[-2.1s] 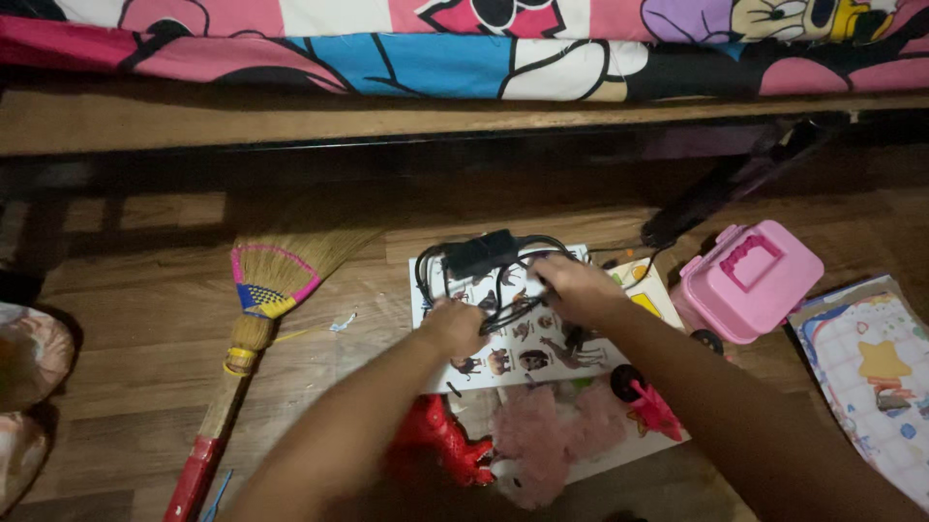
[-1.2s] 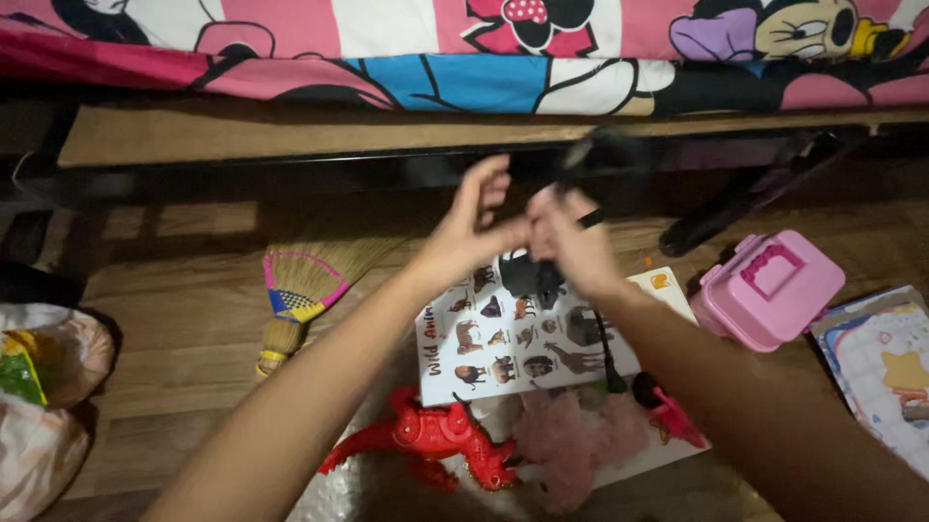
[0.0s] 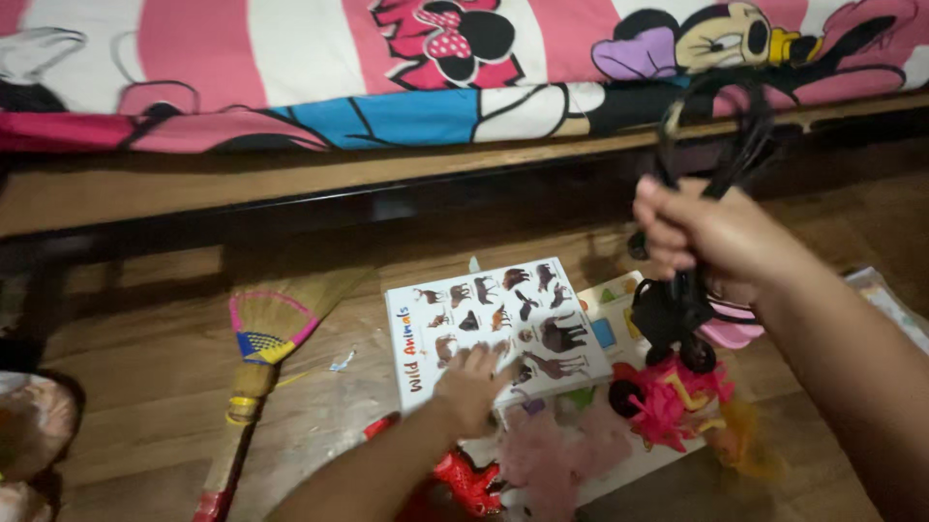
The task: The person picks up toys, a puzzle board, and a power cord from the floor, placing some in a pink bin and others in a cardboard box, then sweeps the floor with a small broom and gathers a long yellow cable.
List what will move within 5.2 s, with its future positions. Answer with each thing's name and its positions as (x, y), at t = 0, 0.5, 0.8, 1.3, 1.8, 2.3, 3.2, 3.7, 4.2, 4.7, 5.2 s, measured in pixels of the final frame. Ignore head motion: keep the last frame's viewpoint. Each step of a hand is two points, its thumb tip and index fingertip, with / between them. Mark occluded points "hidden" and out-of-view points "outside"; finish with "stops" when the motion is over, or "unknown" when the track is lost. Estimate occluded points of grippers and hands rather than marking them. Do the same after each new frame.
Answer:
black power cord with adapter: (694, 239) (673, 322) (683, 327) (722, 370) (724, 370) (781, 329) (554, 363) (545, 376) (533, 375) (550, 355) (579, 346)
wild animals picture board: (491, 334) (540, 277) (446, 300) (425, 346) (425, 346) (425, 346) (425, 346) (529, 288) hidden hidden hidden
colorful shapes puzzle board: (617, 370) (617, 370) (617, 370) (621, 412) (599, 407) (643, 287) (392, 329) (424, 332) (424, 320) (433, 301) (458, 302)
left hand: (488, 435)/(511, 366) (481, 320)/(490, 292) (461, 336)/(466, 322) (561, 411)/(551, 345) (550, 417)/(538, 356) (551, 320)/(565, 295) (381, 298)/(382, 295) (417, 299)/(397, 289) (413, 298)/(383, 293) (410, 285)/(391, 287) (324, 385)/(294, 351)
right hand: (644, 184)/(661, 224) (637, 303)/(652, 329) (647, 308)/(660, 335) (690, 350)/(709, 381) (694, 352)/(712, 380) (744, 319)/(766, 365) (521, 368)/(524, 377) (500, 365)/(505, 358) (480, 368)/(479, 376) (504, 349)/(498, 352) (526, 341)/(514, 338)

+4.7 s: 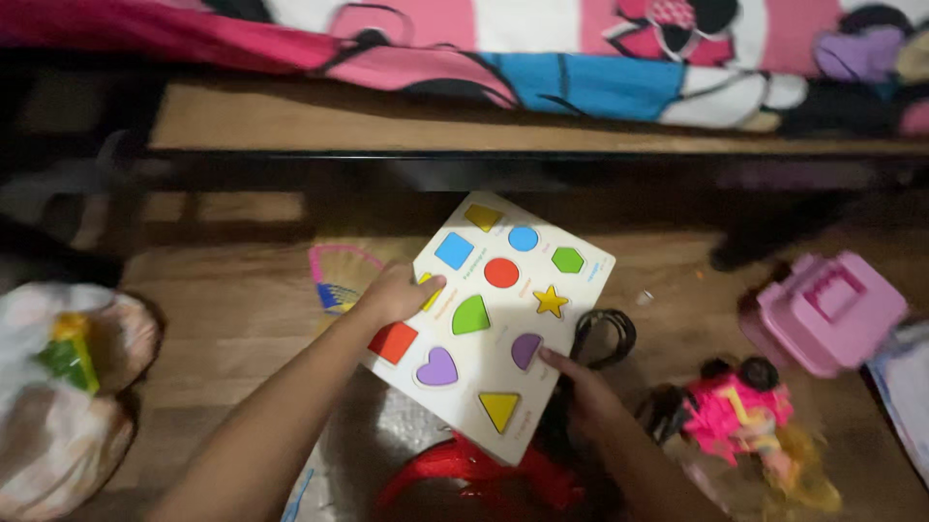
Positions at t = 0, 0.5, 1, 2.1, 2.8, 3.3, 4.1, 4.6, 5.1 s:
black power cord with adapter: (598, 362) (639, 367) (658, 379) (668, 321) (425, 365) (251, 288) (204, 342) (267, 343) (359, 293)
colorful shapes puzzle board: (489, 319) (512, 313) (553, 305) (539, 309) (315, 298) (264, 249) (249, 234) stops
straw broom with red handle: (341, 297) (341, 297) (222, 260) (441, 359) stops
left hand: (442, 282)/(418, 280) (349, 392)/(314, 352) (236, 336)/(220, 359) (332, 349)/(341, 326) (266, 317)/(271, 313) (277, 277)/(251, 286) (375, 331)/(365, 247) (373, 353)/(400, 307) (394, 312)/(390, 307)
right hand: (547, 356)/(537, 355) (571, 346)/(554, 340) (608, 333)/(596, 325) (615, 316)/(597, 312) (468, 334)/(505, 341) (381, 328)/(394, 324) (348, 381)/(330, 360) (408, 384)/(378, 374) (419, 242)/(438, 242)

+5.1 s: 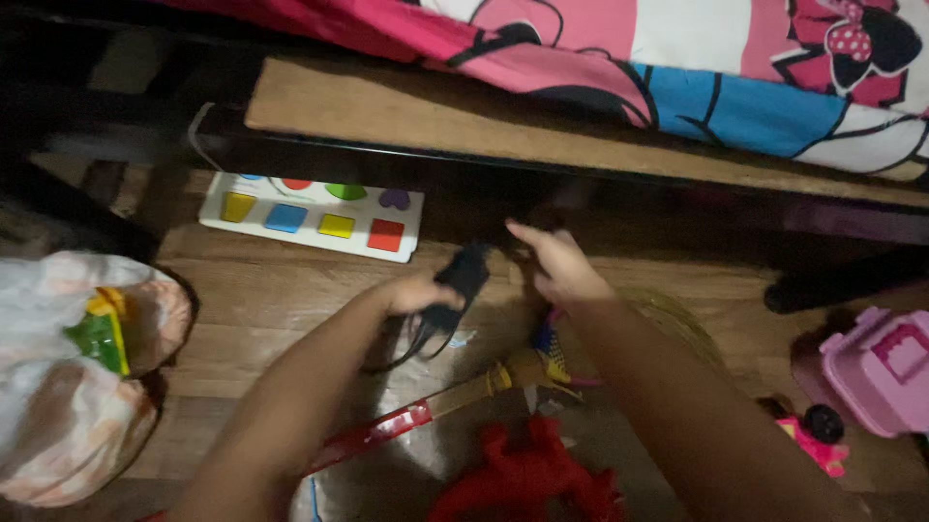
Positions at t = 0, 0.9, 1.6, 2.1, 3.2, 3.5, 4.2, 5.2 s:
black power cord with adapter: (457, 287) (464, 232) (456, 181) stops
colorful shapes puzzle board: (315, 212) (332, 208) (319, 155) (319, 155) (319, 155) (319, 155) (327, 157) (327, 255)
red toy dinosaur: (530, 479) (530, 479) (530, 479) (543, 491) (367, 153) (380, 154) (391, 198) (391, 198)
pink plastic toy case: (878, 370) (878, 370) (878, 370) (878, 370) (878, 370) (878, 370) (878, 370) (922, 412)
left hand: (460, 305)/(449, 299) (392, 269)/(400, 228) (458, 334)/(469, 298) (479, 519)/(514, 460) (356, 173)/(350, 186) (386, 182)/(387, 184) (410, 202)/(392, 170) (778, 413)/(785, 357)
right hand: (502, 229)/(516, 230) (456, 291)/(458, 264) (527, 342)/(520, 295) (582, 518)/(550, 436) (439, 179)/(440, 180) (435, 170)/(435, 178) (484, 216)/(482, 208) (912, 427)/(918, 414)

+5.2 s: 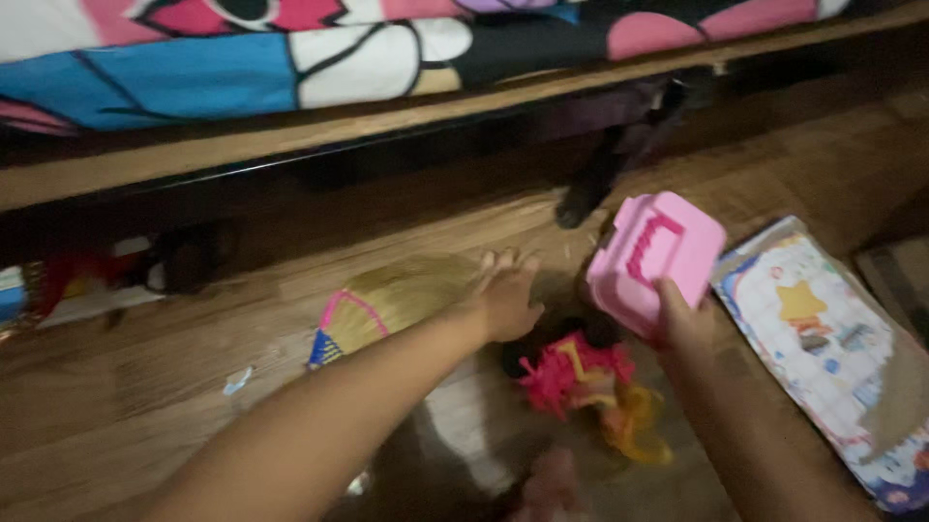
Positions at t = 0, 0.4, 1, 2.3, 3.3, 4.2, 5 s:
pink plastic toy case: (658, 264) (375, 231) (184, 131) (249, 145) stops
blonde doll on pink toy bike: (584, 377) (584, 377) (584, 377) (529, 391) (286, 187) (323, 159) hidden
pink plush unicorn: (549, 490) (549, 490) (549, 490) (549, 490) (549, 490) hidden (376, 189)
left hand: (540, 307)/(538, 251) (410, 339)/(388, 241) (224, 155)/(222, 163) (433, 377)/(478, 332) (288, 197)/(273, 194) (413, 259)/(395, 224) (383, 208)/(381, 196)
right hand: (657, 280)/(669, 266) (479, 268)/(513, 234) (260, 139)/(277, 117) (534, 366)/(520, 340) (314, 203)/(322, 193) (453, 301)/(451, 281) (413, 246)/(428, 205)

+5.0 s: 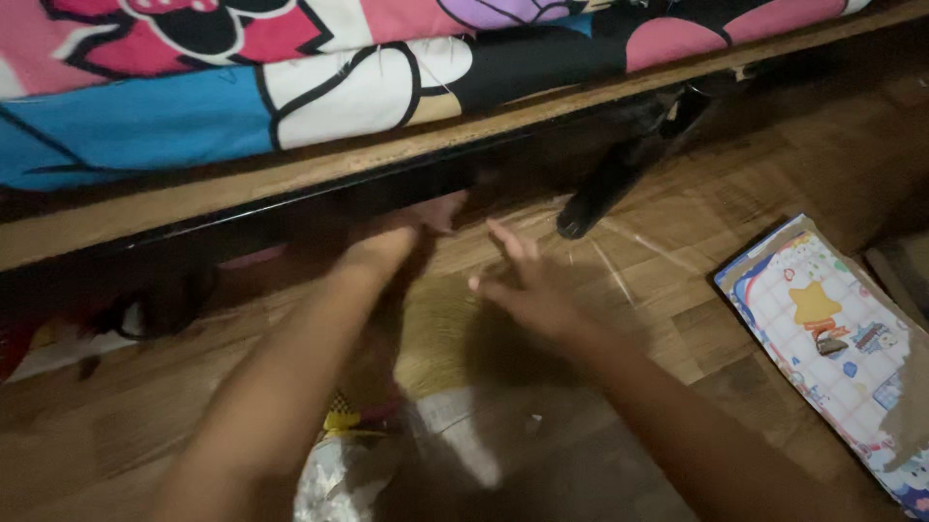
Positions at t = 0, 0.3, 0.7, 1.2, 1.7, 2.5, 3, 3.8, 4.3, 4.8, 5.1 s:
straw broom with red handle: (331, 418) (331, 418) (342, 381) (453, 414) outside outside outside (568, 357) (488, 336) stops
pink plush unicorn: (433, 213) (437, 195) (443, 173) stops
colorful plastic toy packaging: (835, 348) (835, 348) (835, 348) (835, 348) (835, 348) (835, 348) (835, 348) (835, 348) (564, 516) outside outside
left hand: (432, 223)/(426, 204) (417, 210)/(399, 192) (282, 453)/(276, 409) outside outside unknown
right hand: (478, 287)/(495, 227) (485, 295)/(502, 240) (460, 358)/(460, 277) (441, 450)/(398, 403) outside/(616, 492) outside outside outside outside outside outside

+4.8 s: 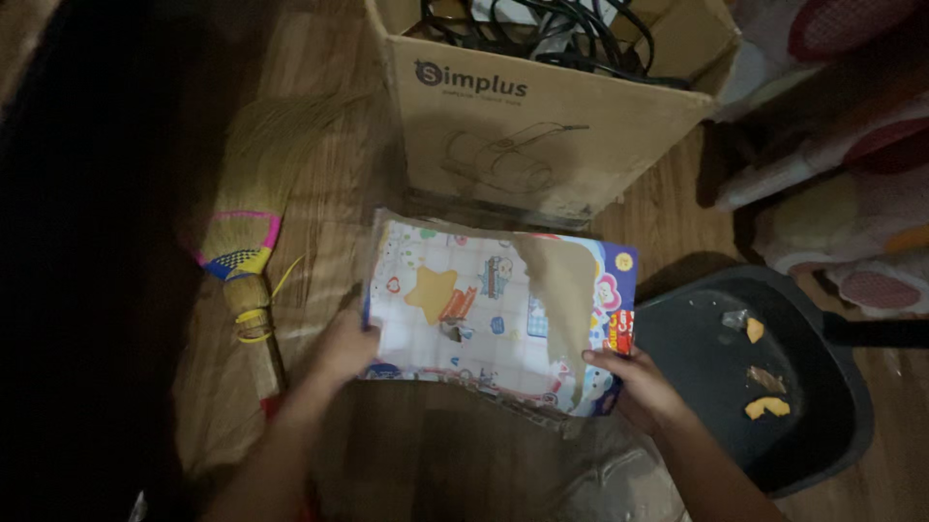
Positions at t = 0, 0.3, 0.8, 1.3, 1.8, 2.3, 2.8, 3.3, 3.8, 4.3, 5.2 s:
colorful plastic toy packaging: (496, 316) (549, 319) (575, 292) (543, 284) (547, 317) (348, 341) (44, 516) outside outside outside outside
left hand: (378, 331)/(375, 319) (439, 347)/(417, 296) (551, 322)/(514, 276) (497, 303)/(473, 294) (550, 337)/(544, 298) (350, 373)/(341, 336) outside outside outside outside outside
right hand: (592, 358)/(585, 345) (584, 354)/(586, 348) (544, 332)/(535, 339) (543, 322)/(542, 307) (553, 294)/(532, 299) (400, 278)/(405, 239) (179, 384)/(158, 328) outside outside outside outside

